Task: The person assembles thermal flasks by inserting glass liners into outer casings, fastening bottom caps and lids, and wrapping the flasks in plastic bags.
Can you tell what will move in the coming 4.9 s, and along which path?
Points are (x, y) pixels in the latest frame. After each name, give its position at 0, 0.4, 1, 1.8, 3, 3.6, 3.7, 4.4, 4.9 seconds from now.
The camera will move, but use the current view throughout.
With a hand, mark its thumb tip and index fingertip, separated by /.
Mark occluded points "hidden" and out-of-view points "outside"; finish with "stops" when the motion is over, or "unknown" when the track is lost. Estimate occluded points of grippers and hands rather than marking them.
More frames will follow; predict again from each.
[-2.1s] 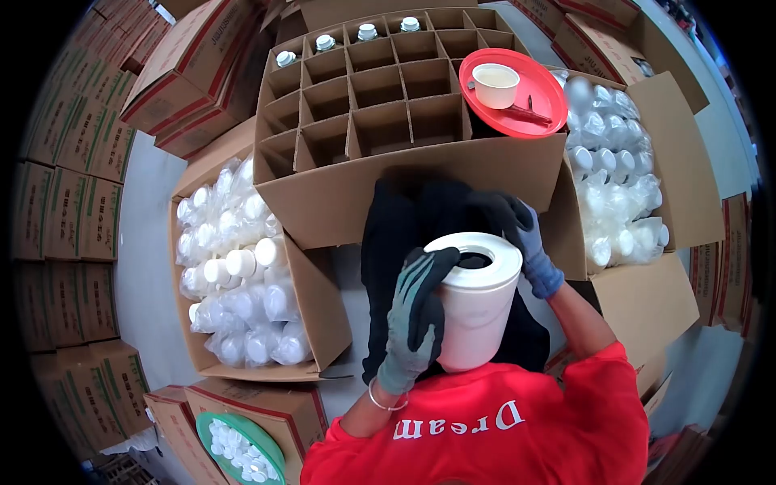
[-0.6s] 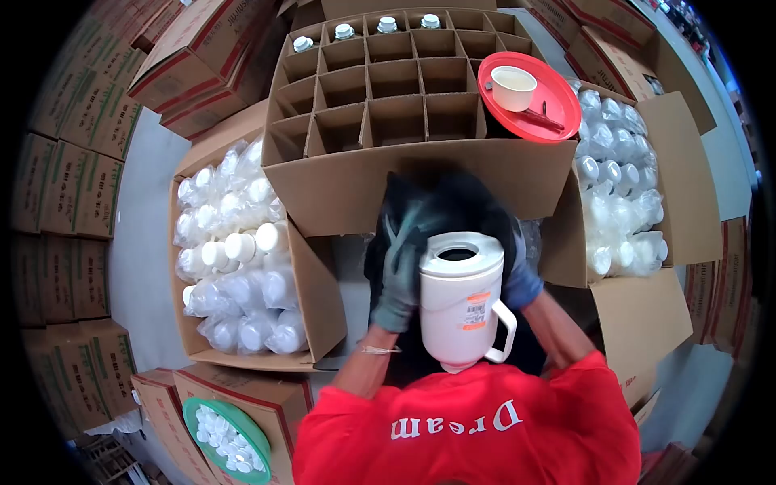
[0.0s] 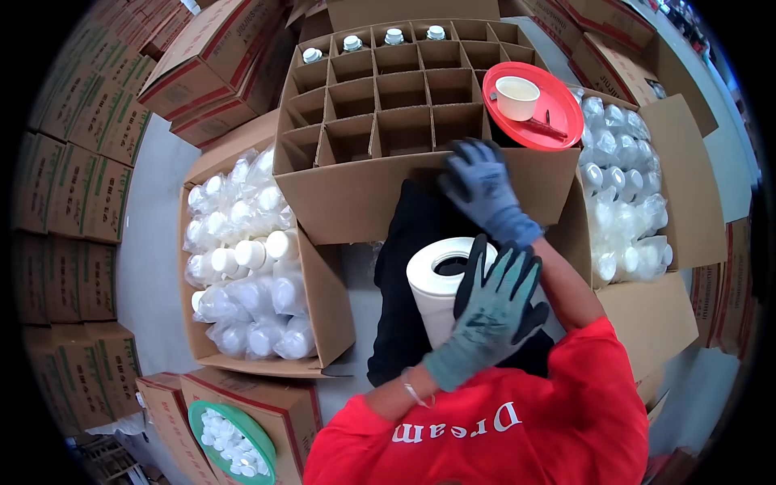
cream flask casing with handle: (444, 318) (459, 330) (460, 329) (452, 297) (452, 297) (452, 297) (452, 297) (452, 297) (441, 318)
cream bottom cap with black center: (450, 267) (452, 277) (440, 264) (427, 117) (429, 107) stops
silver glass liner: (435, 35) (435, 35) (435, 35) (435, 35) (415, 104) (443, 162) (442, 166) (397, 211) (386, 306)
left hand: (541, 327)/(545, 275) (390, 280)/(394, 266) (435, 280)/(421, 223) (412, 160)/(388, 124) (363, 122)/(409, 99) (436, 191)/(378, 120) (431, 196)/(373, 127) (381, 243)/(348, 155) (433, 302)/(429, 238)
right hand: (448, 185)/(452, 160) (488, 296)/(470, 270) (472, 263)/(462, 212) (410, 100)/(425, 97) (448, 99)/(441, 48) (530, 155)/(522, 140) (530, 156)/(523, 139) (483, 240)/(475, 214) (504, 371)/(520, 315)

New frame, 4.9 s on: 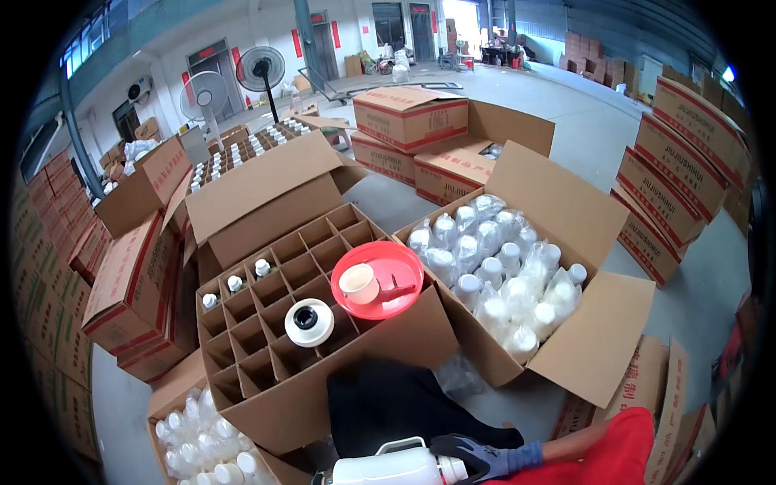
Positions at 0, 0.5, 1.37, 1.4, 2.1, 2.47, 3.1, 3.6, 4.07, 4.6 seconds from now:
cream flask casing with handle: (386, 470) (337, 461) (331, 429) (331, 428) (369, 444) (392, 461) (389, 456) (389, 456) (401, 462) (406, 463)
cream bottom cap with black center: (309, 321) (309, 321) (309, 321) (309, 321) (309, 321) (308, 322) (309, 368) (303, 373) (361, 443) (366, 443)
silver glass liner: (325, 479) (334, 449) (353, 383) (353, 382) (341, 421) (373, 437) (376, 443) (376, 443) hidden hidden
left hand: (361, 465)/(336, 426) (356, 457)/(331, 430) (357, 452)/(335, 433) (357, 453)/(336, 434) (352, 437)/(353, 408) (380, 448)/(377, 433) (324, 391)/(294, 364) (304, 404)/(307, 375) (381, 456)/(372, 430) (359, 450)/(356, 430)
right hand: (453, 481)/(433, 442) (386, 473)/(333, 420) (336, 425)/(319, 349) (337, 423)/(322, 348) (414, 446)/(414, 434) (304, 338)/(291, 320) (305, 365)/(299, 367) (328, 389)/(319, 384) (371, 423)/(358, 418) (378, 426)/(367, 424)

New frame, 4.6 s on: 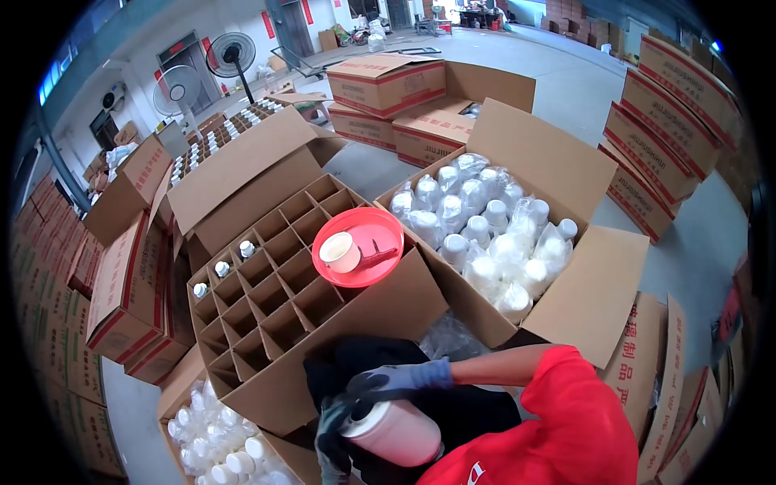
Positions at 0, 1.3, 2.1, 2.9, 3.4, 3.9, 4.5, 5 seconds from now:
cream flask casing with handle: (400, 434) (403, 380) (352, 381) (282, 324) (336, 388) (325, 418) (326, 398) (316, 401)
cream bottom cap with black center: (363, 416) (446, 357) (370, 352) (219, 328) (253, 398) (309, 382) (325, 368) (317, 372)
cream cup lid: (339, 252) (339, 252) (339, 252) (350, 327) hidden hidden hidden hidden
red two-pronged wrench: (378, 255) (378, 255) (378, 255) (378, 255) (378, 255) (329, 256) (329, 352) (349, 368)
left hand: (347, 424)/(344, 402) (367, 400)/(370, 388) (298, 397)/(300, 383) (326, 350)/(296, 343) (303, 393)/(307, 380) (281, 407)/(285, 402) (274, 400)/(273, 390) (269, 394)/(272, 384)
right hand: (367, 397)/(356, 396) (420, 356)/(404, 338) (342, 326)/(332, 308) (337, 354)/(332, 301) (357, 366)/(343, 354) (338, 278)/(327, 259) (338, 361)/(318, 348) (346, 360)/(320, 361)

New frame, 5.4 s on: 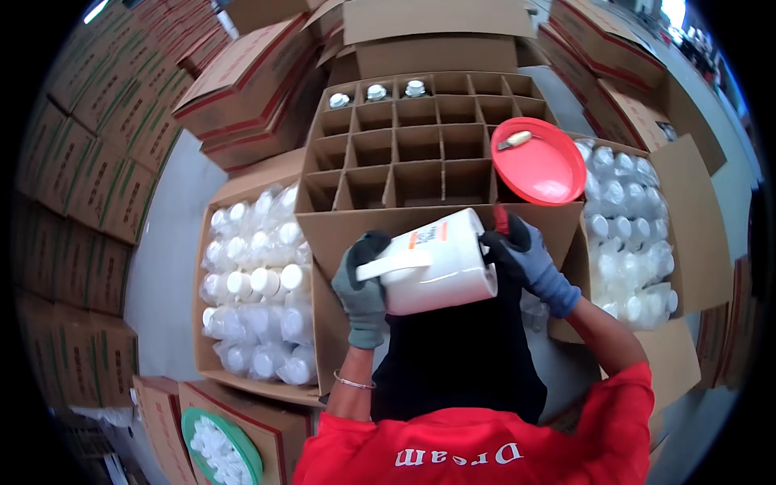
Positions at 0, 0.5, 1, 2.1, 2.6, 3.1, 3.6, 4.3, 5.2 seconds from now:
cream flask casing with handle: (434, 264) (466, 363) (460, 379) stops
cream bottom cap with black center: (484, 253) (428, 405) hidden hidden hidden hidden hidden hidden hidden
cream cup lid: hidden (461, 280) (468, 311) stops
red two-pronged wrench: (501, 226) (545, 148) (546, 170) stops
clear plastic bag: hidden hidden (214, 288) (347, 183) (446, 213) (486, 285) (475, 356) (471, 356) (468, 354)
left hand: (369, 251)/(378, 239) (455, 343)/(475, 326) (223, 294)/(213, 287) (342, 270)/(329, 224) (408, 261)/(401, 243) (405, 355)/(413, 340) (398, 324)/(405, 308) (413, 314)/(410, 303) (401, 379)/(400, 358)
right hand: (489, 246)/(491, 230) (556, 159)/(555, 142) (530, 218)/(519, 196) (445, 85)/(435, 86) (479, 239)/(484, 207) (508, 297)/(515, 267) (528, 329)/(529, 312) (557, 296)/(553, 274) (512, 356)/(511, 337)

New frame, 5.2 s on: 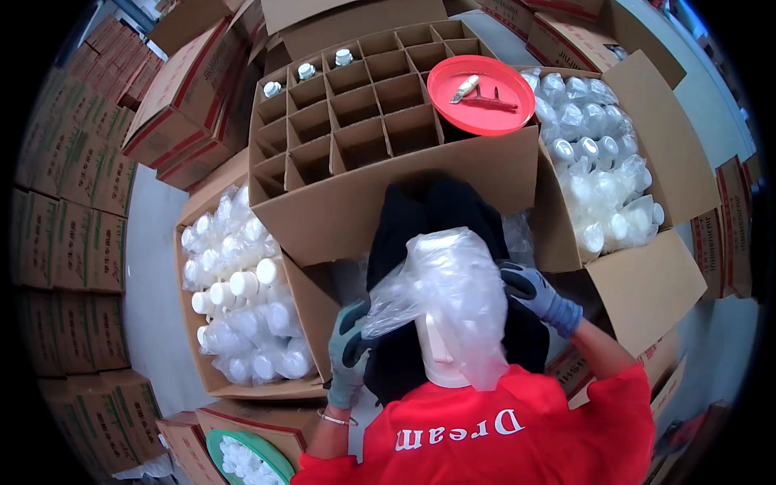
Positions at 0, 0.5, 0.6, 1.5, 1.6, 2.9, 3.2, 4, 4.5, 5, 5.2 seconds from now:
cream flask casing with handle: (453, 339) (453, 339) (447, 331) (614, 119) (605, 116) hidden hidden hidden hidden hidden hidden
cream cup lid: (439, 259) (439, 259) (421, 259) (560, 83) (556, 85) (655, 210) stops
clear plastic bag: (446, 301) (437, 314) (446, 314) (625, 122) (619, 122) (649, 208) stops
pale gray flask casing with handle: hidden hidden hidden hidden hidden (517, 152) (400, 205) (415, 323) (427, 327) (435, 323) (439, 298)
pale gray cup lid: (655, 215) (655, 215) (655, 215) (645, 212) (645, 211) (625, 189) (543, 233) (489, 108) stops
pale gray bottom cap with black center: hidden hidden hidden hidden hidden (525, 95) (370, 161) (413, 288) (404, 275) (406, 254) (376, 214)
left hand: (384, 343)/(378, 321) (392, 367)/(396, 357) (428, 322)/(412, 314) (604, 139)/(604, 135) (595, 142)/(598, 140) (523, 97)/(524, 107) (365, 178)/(388, 167) (353, 229)/(376, 234) (357, 255)/(371, 241) (397, 284)/(386, 227) (355, 234)/(361, 190)
right hand: (496, 296)/(491, 275) (514, 375)/(504, 365) (516, 374)/(507, 364) (646, 216)/(657, 203) (645, 216)/(657, 202) (640, 205)/(661, 166) (572, 278)/(572, 258) (429, 329)/(415, 299) (469, 244)/(462, 216) (415, 275)/(395, 219) (379, 242)/(340, 192)

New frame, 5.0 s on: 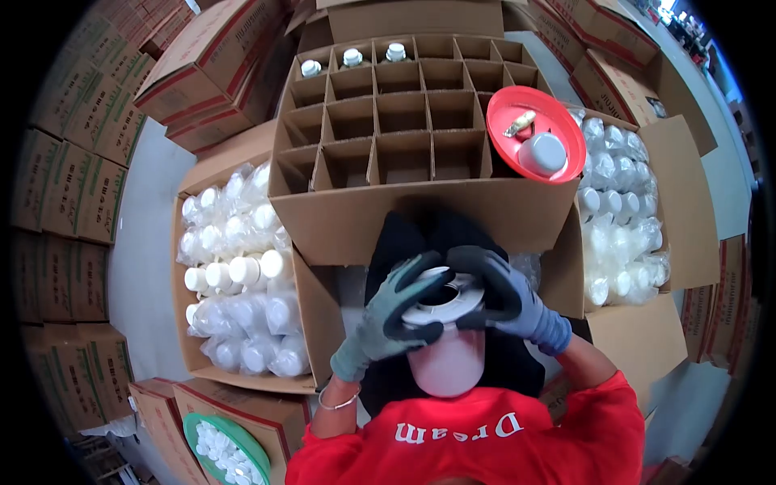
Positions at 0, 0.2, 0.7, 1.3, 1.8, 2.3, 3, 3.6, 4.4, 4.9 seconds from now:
pale gray flask casing with handle: (446, 355) (454, 332) (454, 332) (454, 332) (454, 332) (454, 332) (430, 345) (380, 344) (363, 290) (443, 343)
pale gray bottom cap with black center: (441, 295) (426, 256) (424, 154) (429, 123) stops
silver glass liner: (395, 53) (395, 53) (395, 53) (395, 53) (387, 48) (419, 178) (404, 307) (431, 326) (443, 271) (450, 320)
left hand: (438, 335)/(437, 274) (419, 293)/(422, 234) (440, 206)/(425, 160) (427, 181)/(418, 155) (435, 177)/(428, 150) (407, 222)/(347, 166) (402, 326)/(389, 273) (374, 359)/(364, 331) (355, 323)/(339, 292) (461, 323)/(446, 308)
right hand: (459, 331)/(451, 272) (440, 304)/(419, 252) (423, 119)/(424, 111) (405, 101)/(401, 90) (387, 44)/(392, 26) (497, 162)/(488, 146) (501, 362)/(512, 313) (461, 402)/(439, 319) (458, 349)/(460, 251) (440, 132)/(421, 111)

